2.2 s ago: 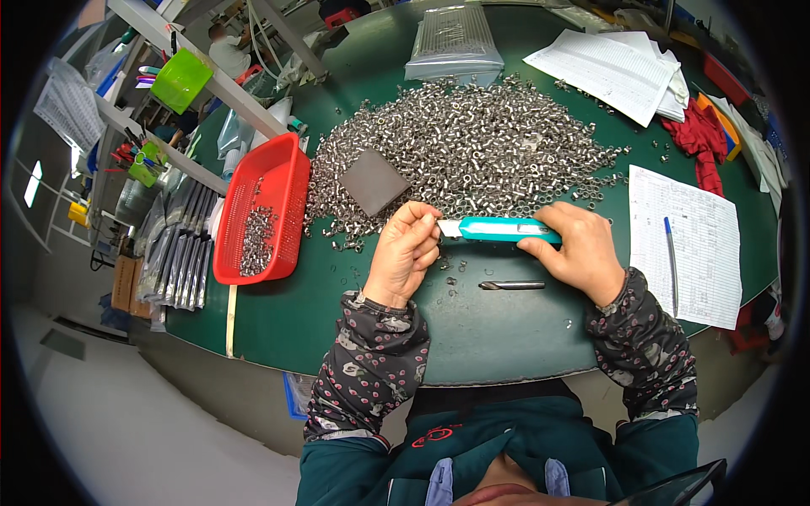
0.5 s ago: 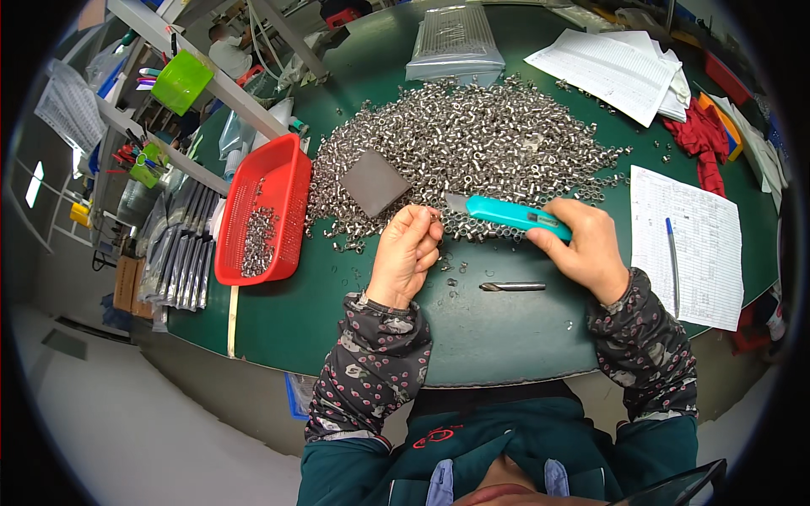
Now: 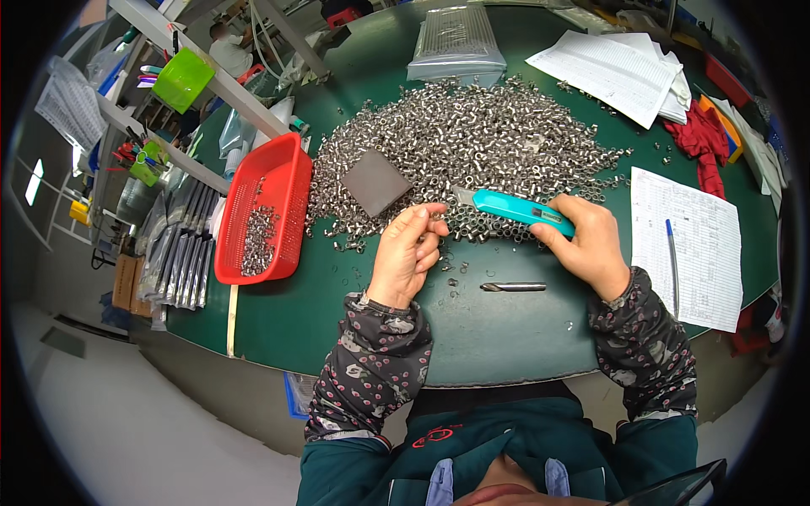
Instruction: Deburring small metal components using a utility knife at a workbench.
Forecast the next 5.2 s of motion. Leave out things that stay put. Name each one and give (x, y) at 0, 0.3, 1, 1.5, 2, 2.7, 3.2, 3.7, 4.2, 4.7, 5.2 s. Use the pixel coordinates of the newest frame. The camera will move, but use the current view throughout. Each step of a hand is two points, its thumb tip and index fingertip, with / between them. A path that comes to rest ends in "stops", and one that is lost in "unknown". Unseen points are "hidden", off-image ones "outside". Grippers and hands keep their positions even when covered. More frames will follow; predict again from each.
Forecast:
teal utility knife: (516, 209) (516, 209) (545, 160) (557, 147) (534, 171) (505, 229) stops
small metal ring: hidden hidden hidden hidden (458, 207) (436, 213) (438, 219) stops
left hand: (423, 210)/(440, 207) (425, 212)/(440, 208) (441, 210)/(444, 219) (544, 251)/(548, 239) (448, 207)/(457, 200) (424, 213)/(431, 208) (429, 216)/(435, 210) (427, 216)/(436, 213) (427, 215)/(436, 214) (427, 214)/(436, 216) (426, 213)/(436, 222)
right hand: (536, 230)/(555, 223) (535, 230)/(555, 223) (556, 193)/(570, 191) (570, 176)/(576, 179) (550, 198)/(561, 199) (521, 245)/(536, 235) unknown

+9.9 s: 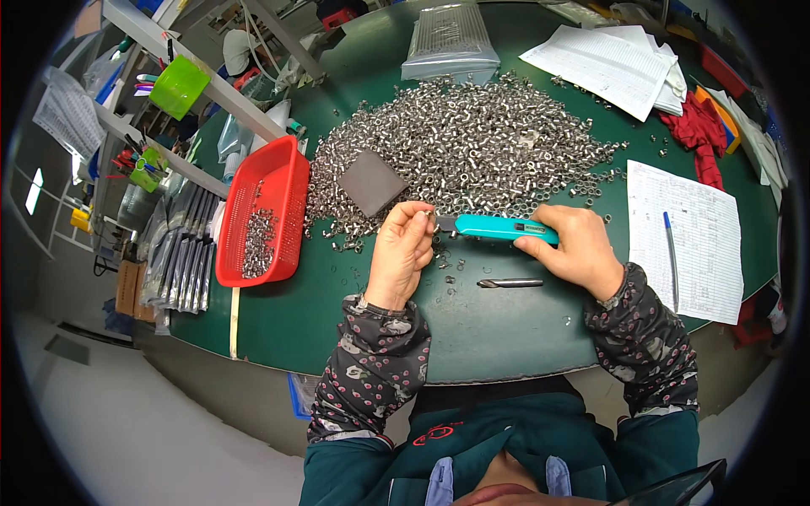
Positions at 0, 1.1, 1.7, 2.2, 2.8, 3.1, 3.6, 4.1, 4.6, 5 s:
teal utility knife: (499, 228) (500, 222) (497, 231) (498, 228) (499, 200) (563, 138) (673, 108) (669, 107) (639, 105) (621, 103)
small metal ring: (430, 215) (429, 215) (434, 216) (432, 216) (485, 247) (489, 240) hidden hidden hidden hidden
left hand: (420, 214)/(427, 209) (417, 213)/(427, 210) (424, 215)/(430, 211) (425, 215)/(430, 212) (476, 243)/(484, 244) (481, 233)/(495, 236) (569, 237)/(568, 225) (585, 240)/(582, 229) (559, 244)/(554, 226) (560, 208)/(555, 208)
right hand: (521, 244)/(538, 230) (520, 239)/(537, 229) (519, 243)/(536, 240) (521, 243)/(537, 230) (498, 256)/(523, 227) (548, 184)/(563, 186) (643, 131)/(635, 142) (641, 132)/(635, 146) (616, 140)/(613, 153) (603, 144)/(600, 155)

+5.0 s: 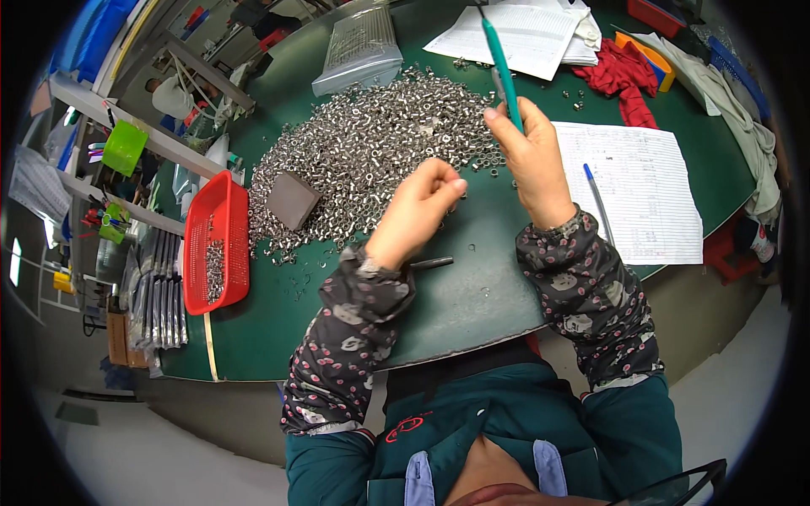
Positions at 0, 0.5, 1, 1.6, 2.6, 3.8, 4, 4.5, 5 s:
teal utility knife: (501, 68) (411, 189) (409, 216) (409, 222) (407, 220) (407, 220) (407, 219) (407, 214) (413, 212)
small metal ring: hidden (345, 208) (346, 211) (350, 217) (352, 222) (362, 233) (367, 235) (373, 233) (354, 217)
left hand: (462, 185)/(458, 187) (333, 206)/(344, 203) (333, 211)/(343, 207) (336, 212)/(345, 211) (338, 212)/(346, 221) (355, 222)/(354, 236) (360, 226)/(360, 236) (367, 227)/(367, 237) (343, 217)/(349, 211)
right hand: (488, 114)/(491, 125) (432, 203)/(444, 187) (429, 229)/(441, 213) (429, 233)/(442, 219) (432, 230)/(440, 212) (446, 221)/(441, 197) (448, 218)/(439, 192) (448, 210)/(439, 186) (436, 222)/(446, 200)

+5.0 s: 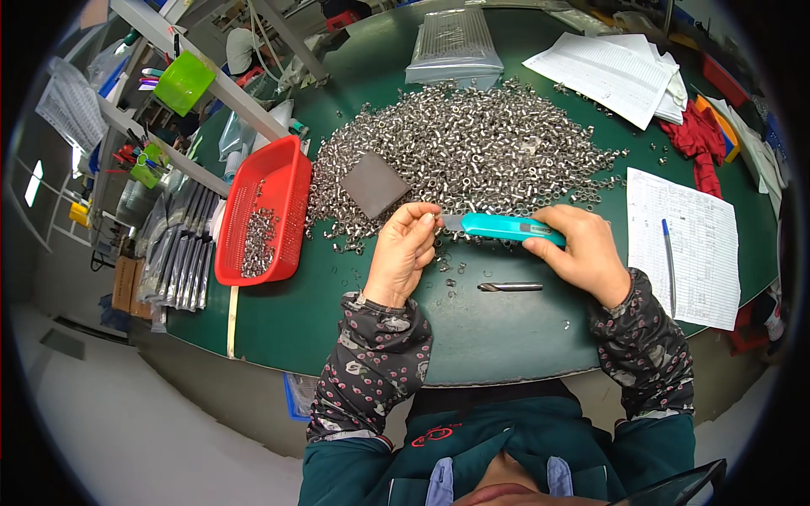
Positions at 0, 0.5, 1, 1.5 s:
right hand: (530, 243)/(539, 223) (523, 250)/(528, 236) (522, 248)/(528, 234) (526, 245)/(534, 227)

